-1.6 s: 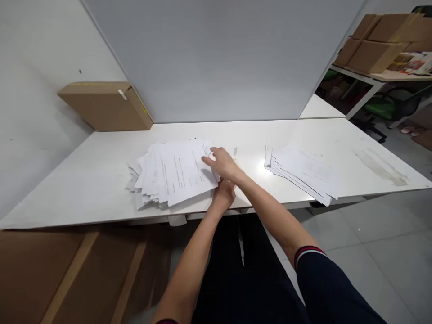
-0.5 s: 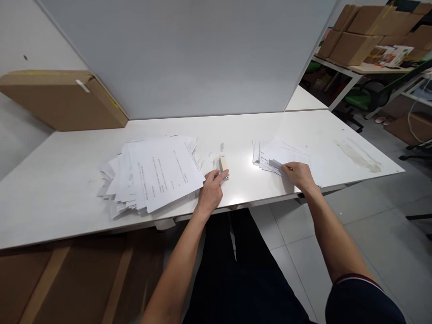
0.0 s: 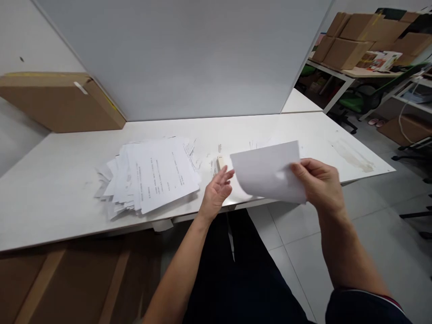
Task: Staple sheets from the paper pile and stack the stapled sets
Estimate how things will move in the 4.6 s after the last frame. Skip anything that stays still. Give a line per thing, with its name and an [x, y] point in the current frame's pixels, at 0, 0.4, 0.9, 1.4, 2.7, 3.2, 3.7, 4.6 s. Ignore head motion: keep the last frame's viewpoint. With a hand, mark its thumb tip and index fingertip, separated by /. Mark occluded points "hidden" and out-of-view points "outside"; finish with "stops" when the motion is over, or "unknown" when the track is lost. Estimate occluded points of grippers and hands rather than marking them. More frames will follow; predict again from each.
set of printed white sheets: [269, 172] [236, 195] [231, 188] [244, 187] [238, 169] [247, 166] [256, 161] [243, 176]
left hand: [231, 185]/[228, 168] [217, 182]/[221, 179] [217, 182]/[220, 180] [211, 180]/[219, 183] [215, 178]/[219, 176] [221, 180]/[222, 178] [223, 180]/[227, 172] [217, 179]/[220, 174]
right hand: [290, 166]/[289, 171] [282, 169]/[285, 161] [294, 165]/[290, 166] [272, 172]/[275, 180] [251, 173]/[249, 167] [255, 172]/[255, 166] [266, 172]/[266, 165] [261, 179]/[259, 174]

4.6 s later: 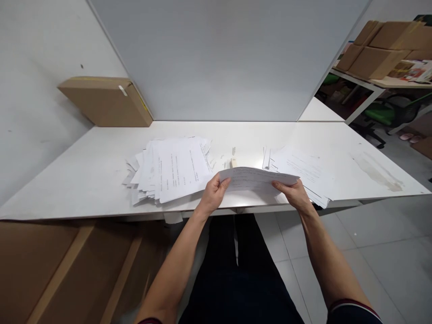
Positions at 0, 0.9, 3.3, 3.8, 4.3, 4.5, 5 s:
set of printed white sheets: [255, 178] [261, 186] [186, 167] [182, 167] stops
set of printed white sheets: [302, 168] [302, 168] [302, 168] [305, 169] [298, 170] [297, 168] [295, 157]
small cream stapler: [234, 164] [234, 164] hidden [234, 168] [236, 167] [236, 169] [242, 168]
left hand: [230, 179]/[233, 175] [230, 184]/[237, 183] [225, 186]/[235, 176] [227, 183]/[237, 172] [228, 184]/[237, 172] [229, 183]/[237, 172] [238, 185]/[235, 167]
right hand: [273, 184]/[271, 179] [279, 191]/[276, 177] [196, 155]/[201, 160] [285, 178]/[289, 168] [294, 174]/[290, 180] [296, 173]/[293, 175] [320, 167]/[317, 171]

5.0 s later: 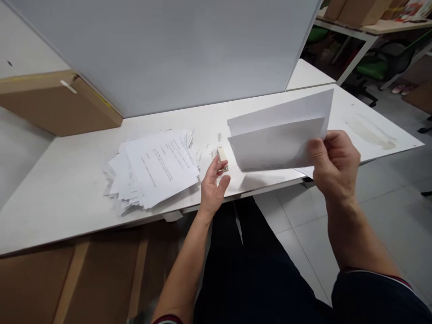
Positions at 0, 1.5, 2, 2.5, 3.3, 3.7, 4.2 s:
set of printed white sheets: [280, 135] [244, 196] [244, 197] [246, 178] [248, 164] [265, 205] [257, 195]
left hand: [224, 176]/[219, 156] [224, 195]/[229, 195] [221, 191]/[225, 194] [230, 185]/[219, 167] [222, 181]/[223, 178] [217, 172]/[223, 160] [215, 175]/[225, 162]
right hand: [310, 142]/[306, 146] [261, 186]/[268, 195] [260, 198]/[262, 199] [275, 157]/[269, 168] unknown

